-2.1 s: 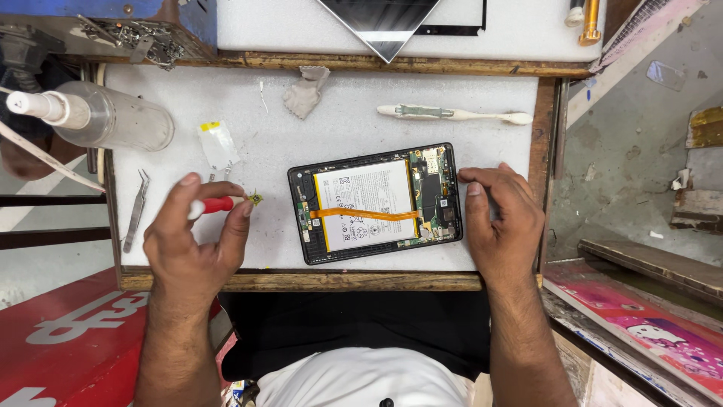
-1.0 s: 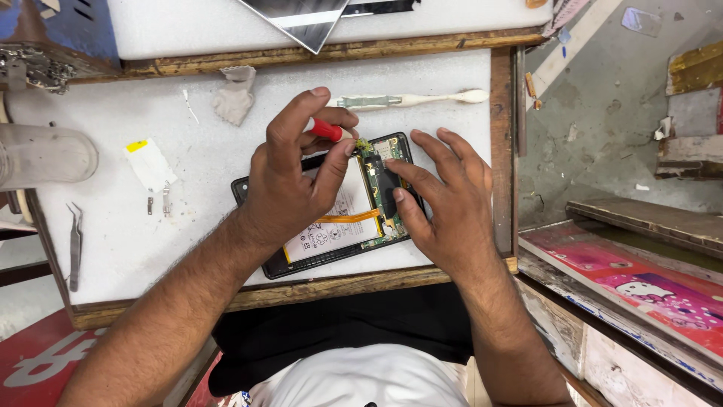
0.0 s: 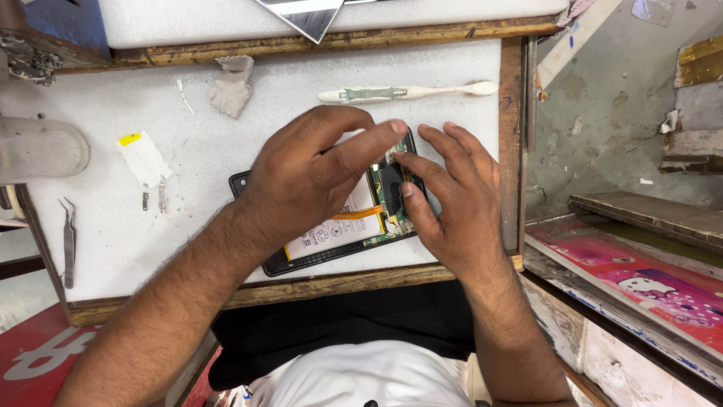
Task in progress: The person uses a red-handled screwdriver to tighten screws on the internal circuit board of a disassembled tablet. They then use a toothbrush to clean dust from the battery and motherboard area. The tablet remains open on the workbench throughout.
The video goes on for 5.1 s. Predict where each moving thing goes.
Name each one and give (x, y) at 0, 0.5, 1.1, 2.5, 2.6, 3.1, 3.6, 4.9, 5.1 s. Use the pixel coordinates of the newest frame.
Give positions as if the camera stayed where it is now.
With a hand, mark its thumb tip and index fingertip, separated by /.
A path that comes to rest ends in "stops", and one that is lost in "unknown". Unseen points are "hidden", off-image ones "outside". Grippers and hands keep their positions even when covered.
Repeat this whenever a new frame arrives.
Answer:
red-handled screwdriver: hidden hidden hidden hidden hidden hidden (255, 132) (105, 194) (233, 186)
left hand: (376, 148)/(395, 123) (389, 154)/(424, 123) (384, 142)/(417, 97) (393, 145)/(424, 118) (390, 132)/(427, 108) (391, 131)/(424, 106) (294, 142)/(242, 109) (140, 187)/(26, 178) (258, 190)/(175, 158)
right hand: (404, 185)/(402, 158) (411, 182)/(405, 154) (411, 182)/(403, 157) (412, 177)/(407, 153) (412, 177)/(407, 153) (413, 176)/(406, 152) (419, 173)/(409, 150) (425, 173)/(417, 152) (413, 183)/(410, 157)

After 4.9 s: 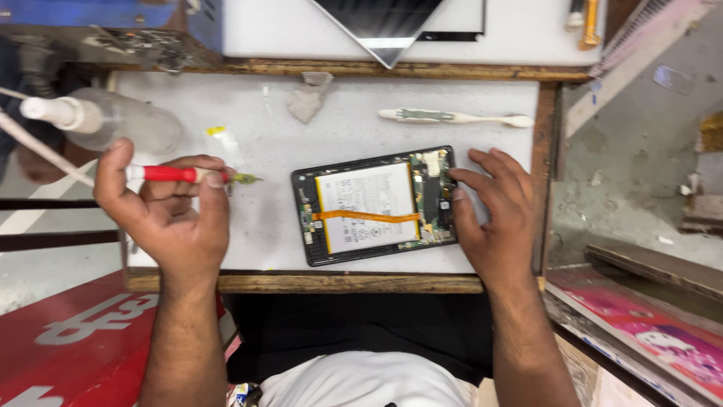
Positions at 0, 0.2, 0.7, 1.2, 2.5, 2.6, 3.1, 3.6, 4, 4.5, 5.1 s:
red-handled screwdriver: (190, 175) (300, 180) (405, 187) (407, 192) (416, 182) (432, 168) (442, 146) (442, 146) stops
left hand: (215, 174)/(138, 152) (317, 188)/(264, 149) (418, 199)/(400, 150) (420, 201)/(401, 155) (433, 195)/(422, 154) (441, 181)/(438, 137) (452, 158)/(458, 114) stops
right hand: (460, 194)/(455, 174) (447, 203)/(449, 177) (418, 228)/(433, 199) (427, 224)/(435, 209) (435, 207)/(450, 176) (454, 196)/(465, 165) (470, 195)/(483, 158) stops

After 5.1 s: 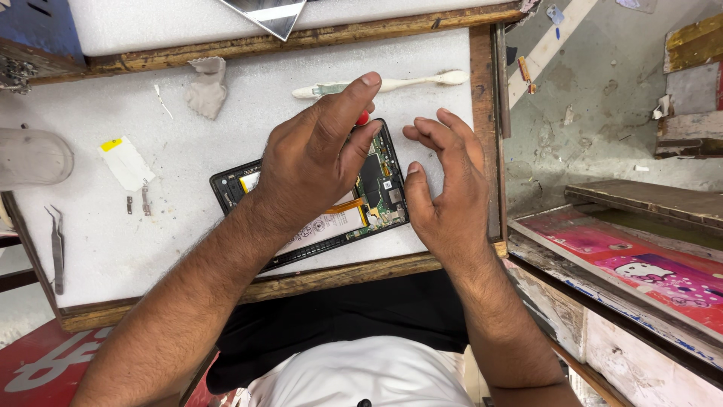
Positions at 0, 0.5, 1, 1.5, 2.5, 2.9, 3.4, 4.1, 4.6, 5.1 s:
red-handled screwdriver: (363, 119) (364, 117) hidden hidden hidden (381, 104) (359, 92) (308, 66) (185, 198) (197, 231)
left hand: (381, 127)/(368, 78) (383, 125)/(372, 77) (387, 133)/(426, 102) (393, 126)/(428, 76) (397, 122)/(427, 67) (389, 114)/(419, 67) (404, 110)/(447, 70) (340, 62)/outside (210, 190)/(198, 149) (218, 207)/(206, 181)
right hand: (419, 167)/(421, 125) (421, 166)/(421, 123) (420, 165)/(424, 123) (418, 165)/(414, 133) (416, 164)/(400, 150) (417, 164)/(400, 147) (415, 154)/(398, 138) (348, 306)/(334, 294) (298, 354)/(312, 332) (295, 337)/(307, 316)

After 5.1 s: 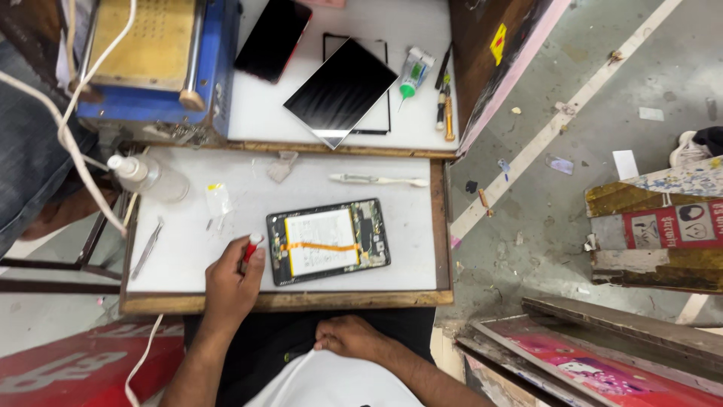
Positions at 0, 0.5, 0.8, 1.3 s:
red-handled screwdriver: (250, 250) (235, 273) hidden hidden
left hand: (269, 236)/(263, 221) (260, 265)/(257, 256) (236, 301)/(235, 286) (295, 309)/(296, 289)
right hand: (289, 350)/(300, 339) (289, 363)/(297, 355) (283, 365)/(293, 360) (277, 377)/(286, 373)

